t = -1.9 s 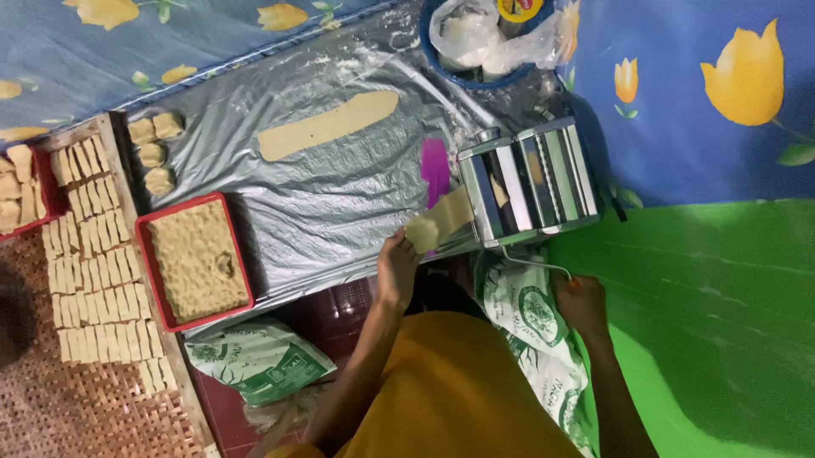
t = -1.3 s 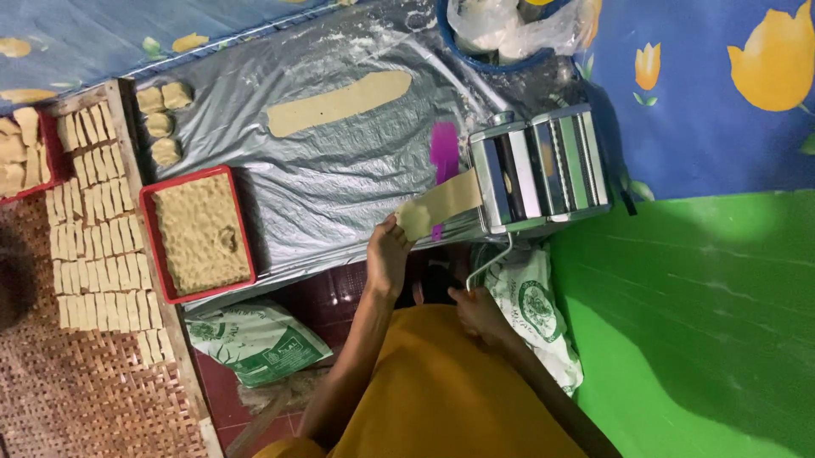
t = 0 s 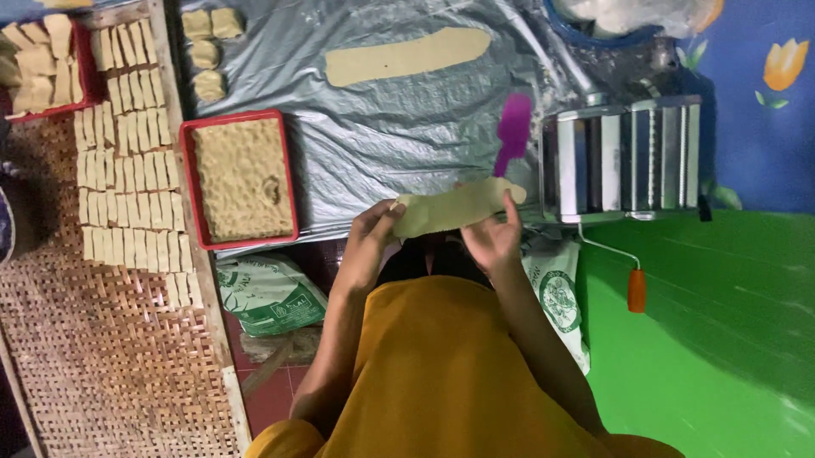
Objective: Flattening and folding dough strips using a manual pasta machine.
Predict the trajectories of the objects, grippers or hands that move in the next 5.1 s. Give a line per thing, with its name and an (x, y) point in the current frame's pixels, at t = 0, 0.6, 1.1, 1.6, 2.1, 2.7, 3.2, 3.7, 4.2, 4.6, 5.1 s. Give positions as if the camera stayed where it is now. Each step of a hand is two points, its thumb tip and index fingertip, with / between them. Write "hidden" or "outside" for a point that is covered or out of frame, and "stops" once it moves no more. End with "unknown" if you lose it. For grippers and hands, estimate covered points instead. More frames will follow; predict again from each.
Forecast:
pale dough piece: (455, 207) (421, 199) (369, 201) (354, 195) (380, 186) (385, 196) (373, 204) (347, 198) (330, 187) (357, 227) (352, 236)
left hand: (408, 206)/(419, 208) (337, 197)/(350, 192) (363, 204)/(378, 189) (353, 199)/(361, 181) (336, 194)/(333, 173) (350, 203)/(335, 178) (349, 195)/(357, 186) (337, 200)/(343, 185) (326, 200)/(341, 179) (345, 225)/(361, 220) (336, 210)/(355, 217)
right hand: (509, 190)/(482, 182) (517, 192)/(490, 162) (359, 230)/(368, 180) (413, 197)/(425, 163) (434, 175)/(421, 159) (406, 187)/(400, 173) (395, 198)/(389, 182) (359, 216)/(371, 179) (336, 233)/(327, 212) (364, 204)/(362, 198) (347, 210)/(344, 195)

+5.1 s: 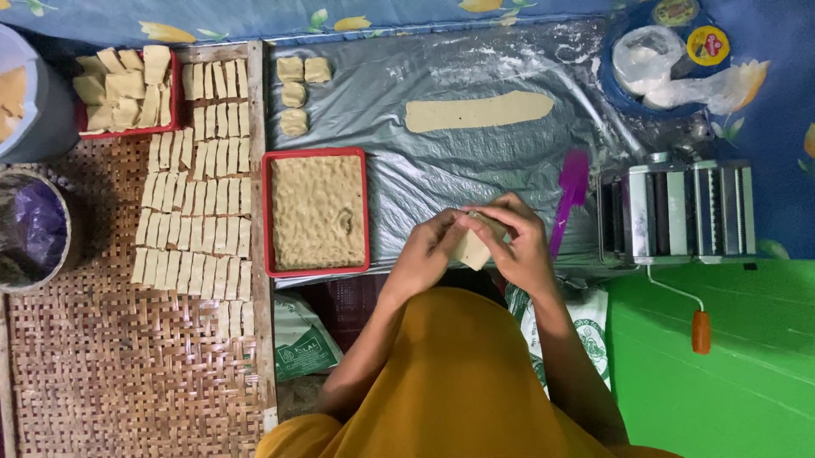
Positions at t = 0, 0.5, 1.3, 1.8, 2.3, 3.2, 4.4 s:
pale dough piece: (474, 244) (482, 230) (461, 248) (457, 228) (453, 208) (504, 221) (488, 207)
left hand: (465, 219)/(476, 229) (482, 208)/(469, 231) (436, 197)/(479, 157) (406, 212)/(407, 143) (424, 176)/(432, 125) (507, 201)/(491, 178) (491, 218)/(476, 195)
right hand: (473, 220)/(470, 207) (508, 193)/(484, 220) (476, 200)/(485, 146) (430, 304)/(450, 206) (479, 252)/(460, 185) (543, 201)/(521, 184) (510, 200)/(511, 205)

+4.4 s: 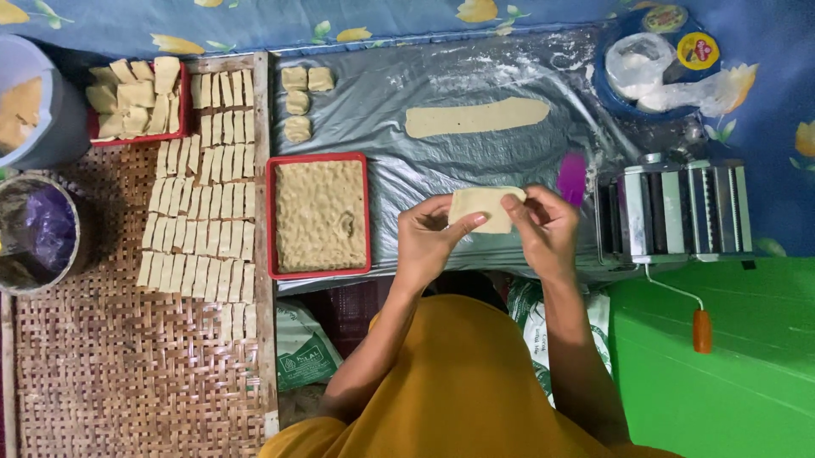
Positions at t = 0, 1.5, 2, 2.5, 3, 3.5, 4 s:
left hand: (489, 219)/(475, 197) (468, 203)/(461, 195) (464, 205)/(461, 201) (476, 220)/(464, 197) (476, 222)/(459, 181) (470, 218)/(455, 177) (465, 210)/(448, 176)
right hand: (508, 202)/(510, 207) (481, 222)/(489, 218) (506, 192)/(502, 222) (517, 186)/(510, 212) (481, 217)/(491, 200) (483, 226)/(496, 194) (485, 223)/(500, 197)

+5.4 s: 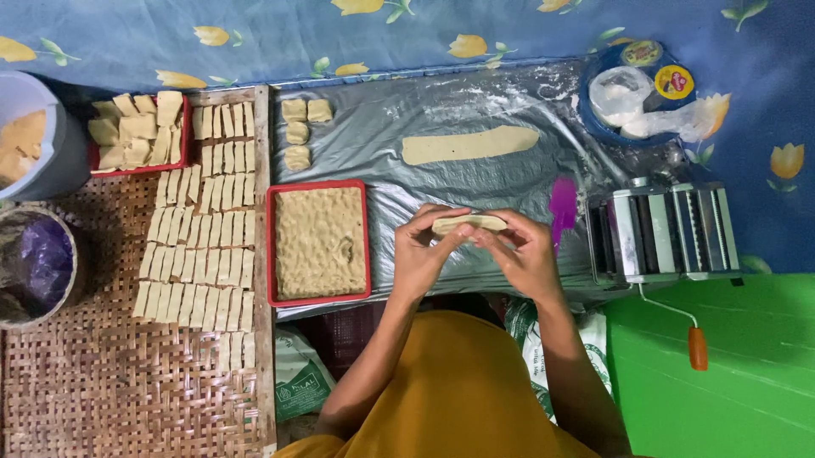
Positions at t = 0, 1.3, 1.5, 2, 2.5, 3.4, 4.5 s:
left hand: (474, 230)/(465, 208) (464, 219)/(461, 204) (463, 220)/(461, 210) (476, 232)/(460, 202) (476, 241)/(459, 202) (459, 217)/(454, 212) (459, 226)/(449, 208)
right hand: (476, 233)/(477, 221) (479, 224)/(480, 214) (483, 221)/(482, 213) (476, 238)/(485, 213) (483, 246)/(492, 207) (488, 213)/(479, 220) (464, 233)/(474, 230)

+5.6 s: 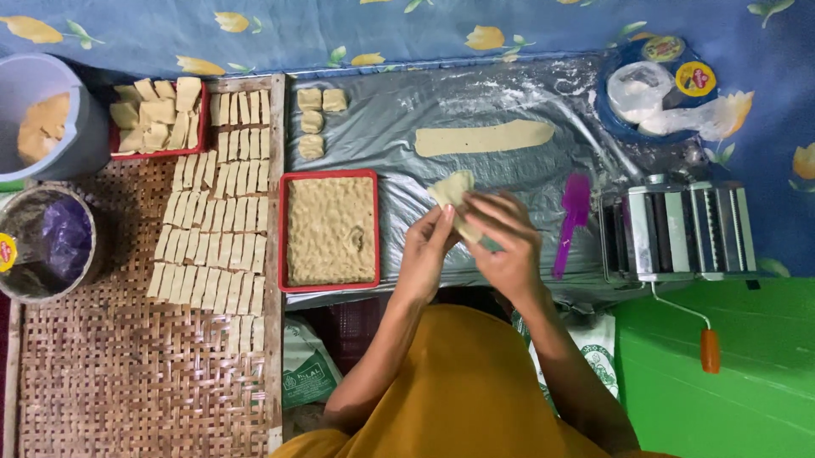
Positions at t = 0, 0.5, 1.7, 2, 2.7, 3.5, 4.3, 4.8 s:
pale dough piece: (456, 201) (465, 219) (466, 227) (465, 230) (465, 237) (471, 243) (473, 243) (505, 255)
left hand: (452, 207)/(465, 196) (479, 221)/(474, 219) (480, 220)/(478, 229) (477, 220)/(475, 231) (487, 236)/(483, 240) (479, 231)/(479, 246) (477, 229)/(478, 247) (522, 270)/(516, 267)
right hand: (466, 223)/(463, 211) (496, 211)/(496, 196) (489, 213)/(486, 201) (483, 222)/(483, 201) (486, 227)/(477, 214) (485, 228)/(474, 205) (484, 226)/(477, 203) (507, 232)/(502, 224)

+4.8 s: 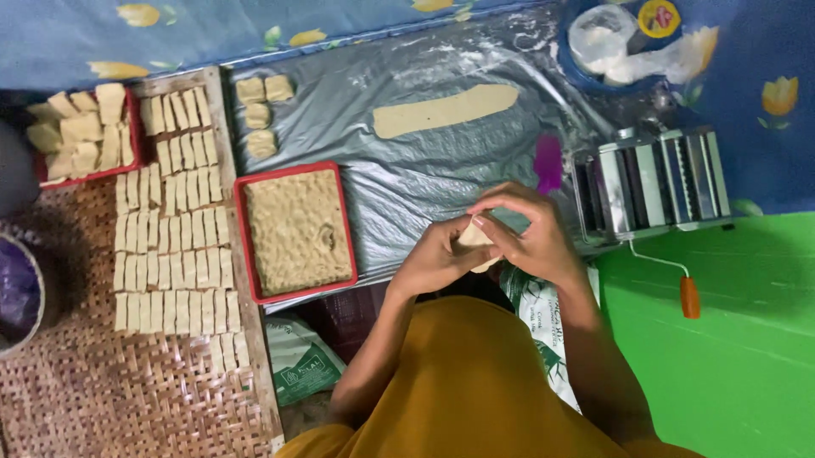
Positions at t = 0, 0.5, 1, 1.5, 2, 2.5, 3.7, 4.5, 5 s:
pale dough piece: (479, 240) (535, 230) (600, 223) (619, 219) (639, 191) (640, 185) (628, 189) (636, 180) (636, 180)
metal crank with orange handle: (686, 274) (686, 274) (686, 274) (686, 274) (686, 274) (686, 274) (598, 277) (541, 290) (573, 299)
left hand: (498, 253)/(492, 251) (565, 244)/(556, 234) (620, 237)/(604, 233) (622, 229)/(610, 221) (642, 210)/(637, 169) (616, 174)/(630, 149) (638, 175)/(649, 171) (595, 134)/(598, 137) (562, 188)/(574, 192)
right hand: (477, 217)/(471, 209) (551, 221)/(554, 203) (610, 228)/(622, 216) (632, 222)/(648, 211) (650, 191)/(664, 187) (650, 185)/(664, 183) (591, 284)/(593, 299) (526, 299)/(534, 318) (559, 313)/(572, 336)

